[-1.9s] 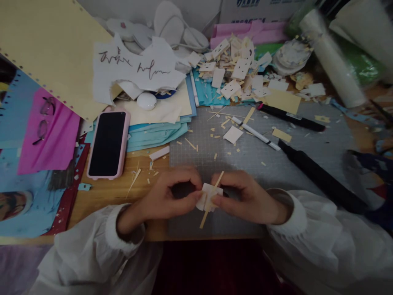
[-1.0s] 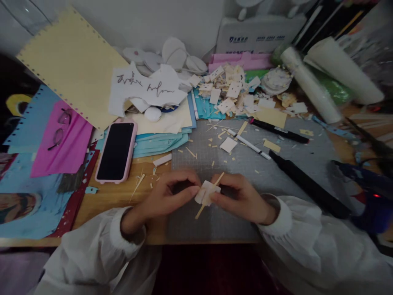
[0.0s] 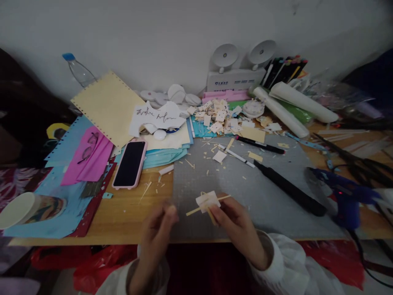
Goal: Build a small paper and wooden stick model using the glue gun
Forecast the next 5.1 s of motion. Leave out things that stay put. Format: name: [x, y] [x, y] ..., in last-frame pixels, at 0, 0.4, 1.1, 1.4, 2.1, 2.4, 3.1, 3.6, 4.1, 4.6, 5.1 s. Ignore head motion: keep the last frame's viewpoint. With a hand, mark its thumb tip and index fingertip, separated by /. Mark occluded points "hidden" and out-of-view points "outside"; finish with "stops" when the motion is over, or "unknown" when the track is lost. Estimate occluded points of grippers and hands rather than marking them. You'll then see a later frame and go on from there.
wooden stick and paper model: [208, 202] [194, 198] [185, 203] [201, 198] [203, 190] [201, 190] [200, 194] [206, 198] [206, 199] [204, 202] [205, 197]
small white paper square: [219, 157] [219, 157] [219, 159] [220, 159] [215, 187] [212, 188] [210, 191] [209, 196] [207, 197] [205, 200] [205, 195]
left hand: [170, 208]/[173, 220] [189, 203]/[187, 202] [180, 206]/[178, 209] [196, 198]/[194, 202] [207, 189]/[203, 193] [206, 191]/[205, 192] [205, 194]/[205, 197] [205, 199]/[210, 200] [203, 196]/[206, 202] [201, 197]/[202, 209] [200, 198]/[206, 200]
right hand: [210, 205]/[207, 210] [221, 215]/[219, 219] [224, 163]/[215, 161] [222, 162]/[217, 160] [214, 195]/[206, 183] [212, 196]/[203, 185] [211, 202]/[201, 185] [211, 201]/[224, 203] [209, 194]/[222, 208] [208, 196]/[214, 215] [207, 196]/[214, 210]

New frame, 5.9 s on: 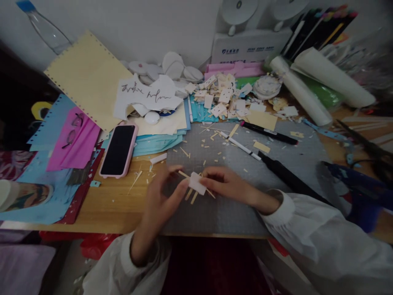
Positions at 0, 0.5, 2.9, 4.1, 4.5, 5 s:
small white paper square: [198, 184] [195, 184] [180, 213] [180, 221] stops
blue hot glue gun: [365, 189] [365, 189] [325, 235] [254, 234] [264, 226] [272, 235]
left hand: [185, 179]/[185, 171] [201, 192]/[195, 175] [182, 236]/[179, 200] [183, 251]/[182, 208] [182, 251]/[182, 207] [178, 253]/[183, 205]
right hand: [196, 180]/[206, 189] [196, 181]/[206, 192] [264, 233]/[273, 221] [234, 230]/[235, 221] [241, 222]/[242, 213] [239, 226]/[244, 221]

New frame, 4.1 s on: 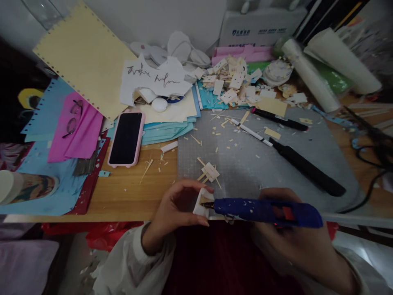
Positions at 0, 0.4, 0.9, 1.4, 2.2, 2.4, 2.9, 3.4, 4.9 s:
small white paper square: [203, 203] [203, 204] [202, 203] [203, 204] [198, 198] [198, 198] [197, 197] [199, 203] [196, 198]
blue hot glue gun: [273, 212] [283, 205] [292, 213] [279, 217] [283, 221] [281, 219] [300, 214] [282, 206] [340, 198]
left hand: [209, 231]/[204, 190] [208, 231]/[203, 190] [206, 232]/[204, 188] [204, 232]/[208, 189] [198, 221]/[199, 183] [199, 221]/[198, 183] [196, 219]/[198, 181] [196, 230]/[203, 186] [194, 221]/[199, 182]
right hand: [257, 209]/[258, 201] [264, 202]/[266, 193] [263, 205]/[268, 200] [253, 207]/[258, 201] [257, 209]/[262, 204] [258, 209]/[261, 202] [265, 203]/[272, 198] [259, 199]/[263, 191] [295, 197]/[314, 191]

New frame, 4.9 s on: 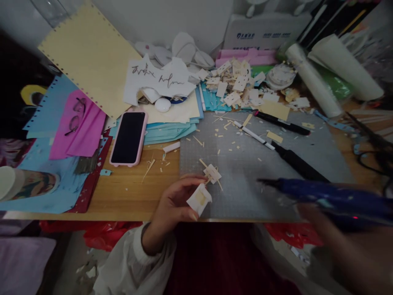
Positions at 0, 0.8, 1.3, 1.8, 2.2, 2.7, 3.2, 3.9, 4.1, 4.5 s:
wooden stick and paper model: [212, 174] [212, 174] [212, 175] [215, 171] [219, 156] [219, 155] [217, 158] [216, 155] stops
small white paper square: [199, 199] [199, 198] [196, 197] [193, 189] [208, 142] [211, 159] [211, 164] [214, 161] [216, 161] [213, 164]
blue hot glue gun: [341, 203] [375, 172] stops
left hand: [197, 222]/[202, 183] [198, 218]/[201, 182] [196, 215]/[198, 181] [195, 207]/[193, 173] [211, 159]/[210, 130] [213, 172]/[216, 148] [210, 171]/[218, 152] [214, 175]/[211, 131] [213, 168]/[207, 128] [215, 167]/[212, 165]

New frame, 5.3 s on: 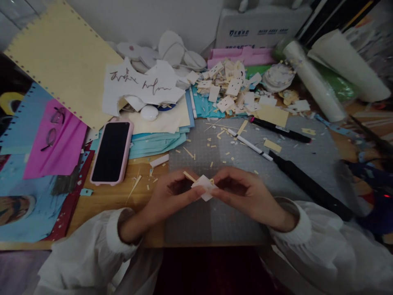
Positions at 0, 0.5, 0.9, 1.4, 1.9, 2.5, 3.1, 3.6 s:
wooden stick and paper model: [203, 186] [206, 189] [208, 193] [207, 200] [207, 198] [209, 199] [209, 202] [216, 198]
small white paper square: [204, 188] [208, 188] [209, 192] [209, 198] [208, 197] [209, 195] [209, 199] [216, 196]
left hand: [206, 190]/[201, 191] [206, 190]/[201, 192] [207, 199]/[206, 206] [210, 203]/[210, 206] [212, 207]/[210, 208] [210, 201]/[205, 208] [208, 204]/[196, 211] [186, 178]/[187, 197]
right hand: [211, 191]/[213, 188] [211, 195]/[210, 189] [213, 195]/[219, 203] [214, 195]/[221, 209] [212, 194]/[219, 208] [211, 202]/[221, 211] [213, 206]/[218, 215] [217, 198]/[232, 207]

